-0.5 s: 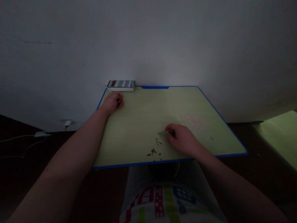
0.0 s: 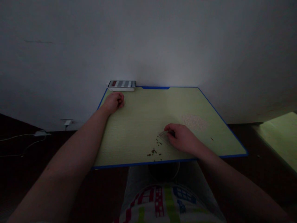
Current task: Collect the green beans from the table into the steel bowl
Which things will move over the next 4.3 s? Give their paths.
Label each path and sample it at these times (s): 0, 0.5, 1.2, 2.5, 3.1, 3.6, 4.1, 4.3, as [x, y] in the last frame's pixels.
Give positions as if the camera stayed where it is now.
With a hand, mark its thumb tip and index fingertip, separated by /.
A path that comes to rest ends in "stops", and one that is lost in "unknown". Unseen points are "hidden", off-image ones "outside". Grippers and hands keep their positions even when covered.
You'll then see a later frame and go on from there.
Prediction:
small clear plastic scraper: [163, 134] [163, 132] [160, 126] [176, 108] [150, 145] [138, 149] [157, 152] [168, 137]
small pile of green beans: [155, 151] [155, 151] [155, 151] [155, 151] [154, 153] [157, 156] [161, 156] [162, 156]
right hand: [169, 134]/[164, 132] [169, 131]/[165, 129] [164, 126]/[161, 124] [179, 109]/[173, 106] [151, 140]/[142, 142] [144, 143]/[135, 148] [158, 145]/[150, 151] [174, 138]/[166, 135]

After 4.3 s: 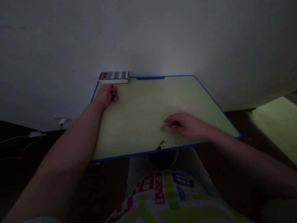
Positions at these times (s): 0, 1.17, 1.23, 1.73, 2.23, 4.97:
small clear plastic scraper: [165, 127] [154, 144] [156, 144] [161, 144] [164, 148] hidden
steel bowl: [162, 159] [162, 159] [162, 159] [162, 159] [162, 159] [119, 194]
left hand: [115, 89]/[115, 91] [114, 90]/[114, 91] [114, 90]/[114, 91] [114, 90]/[115, 91] [114, 90]/[115, 91] [78, 197]/[84, 192]
right hand: [172, 127]/[163, 125] [154, 138]/[146, 142] [156, 139]/[148, 142] [164, 141]/[155, 140] [171, 149]/[161, 146] [154, 181]/[163, 187]

